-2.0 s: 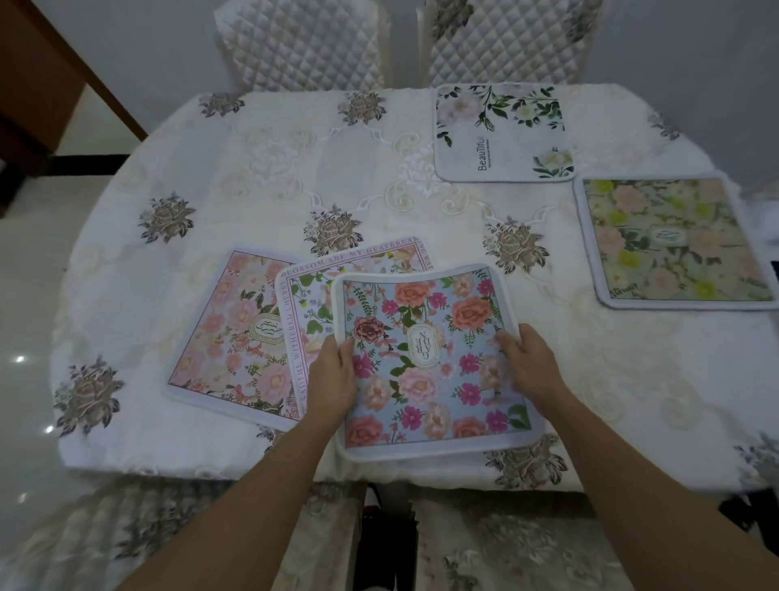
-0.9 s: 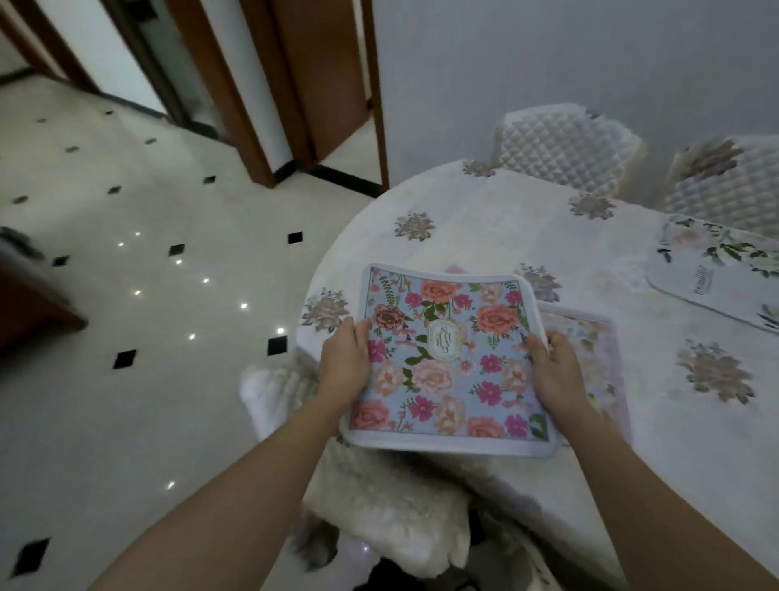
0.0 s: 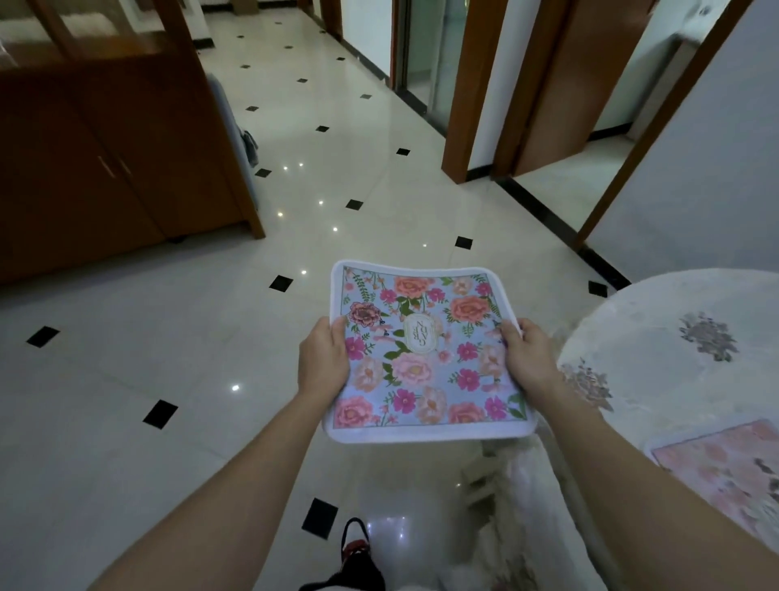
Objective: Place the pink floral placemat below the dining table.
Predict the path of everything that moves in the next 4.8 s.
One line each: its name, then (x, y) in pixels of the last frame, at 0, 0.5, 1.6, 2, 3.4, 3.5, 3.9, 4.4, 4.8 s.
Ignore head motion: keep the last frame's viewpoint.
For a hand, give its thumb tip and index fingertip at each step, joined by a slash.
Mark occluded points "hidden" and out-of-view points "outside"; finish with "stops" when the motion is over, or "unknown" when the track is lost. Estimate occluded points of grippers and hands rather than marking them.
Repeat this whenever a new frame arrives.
blue placemat with pink roses: (425, 349) (408, 280) (542, 167) (595, 145) outside outside outside outside outside
left hand: (341, 317)/(345, 340) (338, 241)/(340, 264) (506, 126)/(501, 141) (569, 106)/(561, 120) outside outside outside outside outside
right hand: (504, 322)/(498, 335) (476, 261)/(470, 279) (598, 163)/(589, 172) (646, 139)/(636, 150) outside outside outside outside outside

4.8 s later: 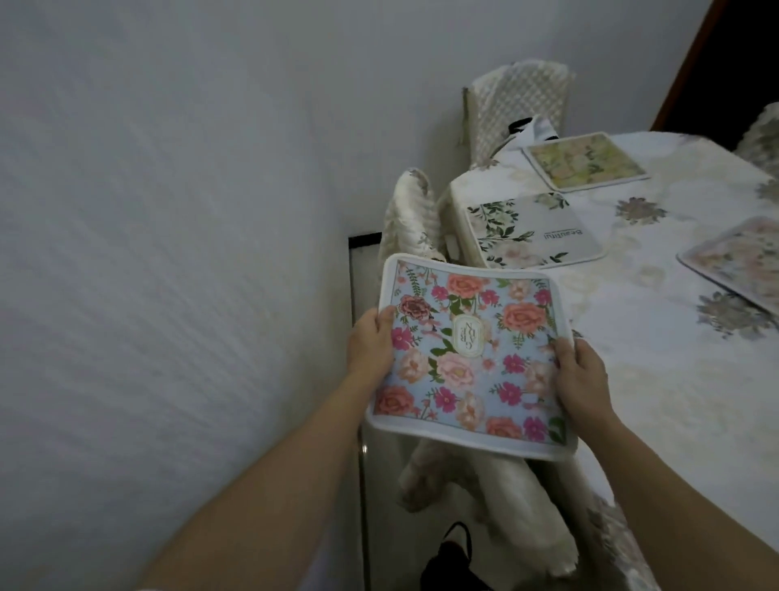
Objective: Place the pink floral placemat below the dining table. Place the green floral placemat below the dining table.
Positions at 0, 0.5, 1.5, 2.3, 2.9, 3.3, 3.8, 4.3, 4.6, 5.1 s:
blue placemat with pink roses: (471, 352) (568, 311) (636, 398) (631, 397) (637, 395) stops
left hand: (389, 306)/(396, 324) (510, 245)/(508, 266) (615, 324)/(594, 328) (608, 326)/(600, 322) (623, 370)/(655, 359) (622, 372)/(648, 347) (659, 362)/(692, 342) (709, 375)/(757, 355) (755, 451)/outside outside
right hand: (561, 339)/(548, 352) (666, 319)/(649, 334) (712, 448)/(695, 458) (700, 448)/(689, 465) (638, 384)/(673, 392) (638, 396)/(703, 412) (697, 383)/(741, 399) (730, 393)/outside (768, 487)/outside outside

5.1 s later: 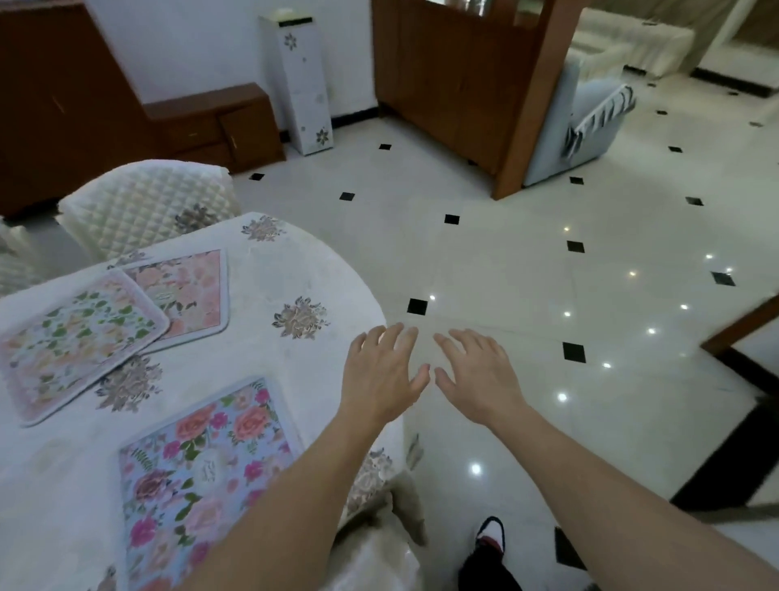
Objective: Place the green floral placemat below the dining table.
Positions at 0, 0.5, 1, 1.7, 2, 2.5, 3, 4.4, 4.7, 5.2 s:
left hand: (424, 365)/(408, 336) (511, 302)/(489, 282) (485, 253)/(466, 240) (410, 170)/(396, 166) (386, 152)/(373, 149) (339, 116)/(325, 117) (275, 116)/(260, 120) (68, 119)/(51, 129) (39, 136)/(22, 146) outside
right hand: (439, 371)/(442, 341) (522, 308)/(520, 286) (499, 254)/(496, 236) (421, 170)/(418, 160) (395, 150)/(391, 142) (344, 116)/(337, 110) (278, 116)/(269, 112) (72, 125)/(53, 125) (41, 145)/(21, 146) outside

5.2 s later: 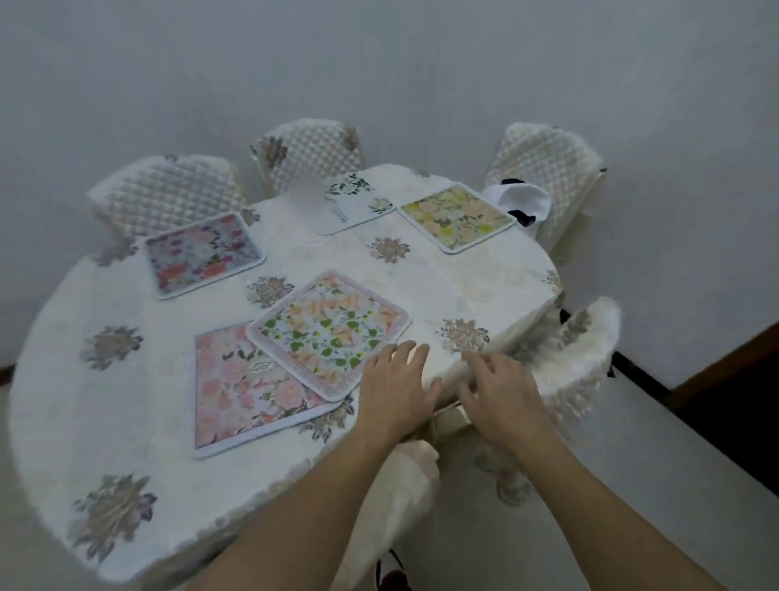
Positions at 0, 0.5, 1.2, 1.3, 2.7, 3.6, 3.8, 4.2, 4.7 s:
green-leaf floral placemat with lettered border: (329, 331) (329, 331) (333, 326) (334, 326) (433, 290) (434, 299) (434, 303) stops
left hand: (437, 380)/(423, 351) (325, 353)/(306, 342) (298, 353)/(276, 364) (299, 354)/(277, 362) (370, 284)/(371, 302) (388, 306)/(394, 315) (386, 315)/(393, 321) (386, 316)/(382, 321) (390, 319)/(385, 324)
right hand: (463, 387)/(466, 358) (375, 328)/(373, 310) (371, 298)/(376, 294) (370, 297)/(375, 293) (480, 254)/(481, 265) (466, 265)/(468, 275) (469, 270)/(469, 277) (471, 273)/(477, 280) (472, 274)/(479, 281)

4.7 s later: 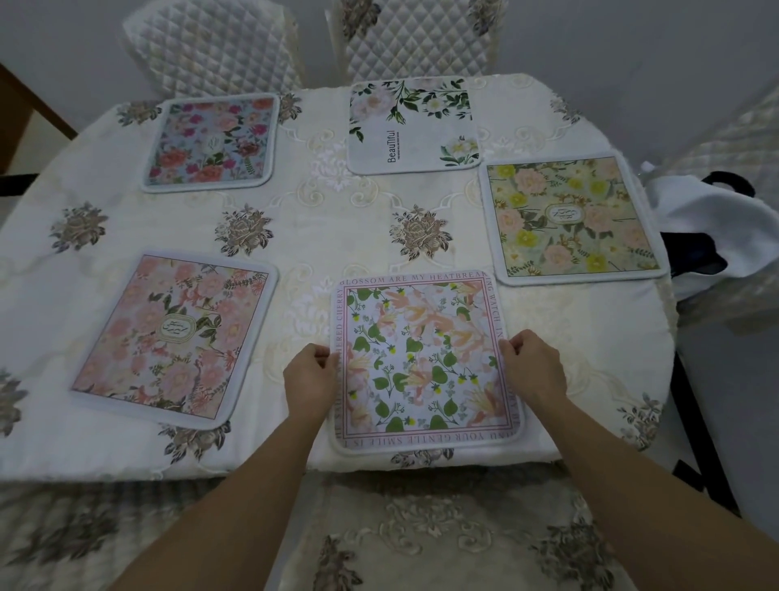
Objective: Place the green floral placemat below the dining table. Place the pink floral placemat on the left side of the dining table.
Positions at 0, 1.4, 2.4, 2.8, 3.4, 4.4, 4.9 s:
pink floral placemat: (177, 334) (177, 334) (177, 334) (177, 334) (181, 336) (153, 371) (152, 371)
left hand: (332, 354)/(328, 354) (340, 352)/(329, 309) (48, 414)/(42, 379) (70, 363)/(69, 337) (102, 320)/(94, 312) (55, 358)/(59, 376) (52, 358)/(51, 371)
right hand: (505, 340)/(511, 354) (422, 333)/(436, 296) (155, 377)/(174, 343) (164, 358)/(185, 325) (229, 335)/(262, 329) (212, 348)/(218, 359) (213, 348)/(219, 361)

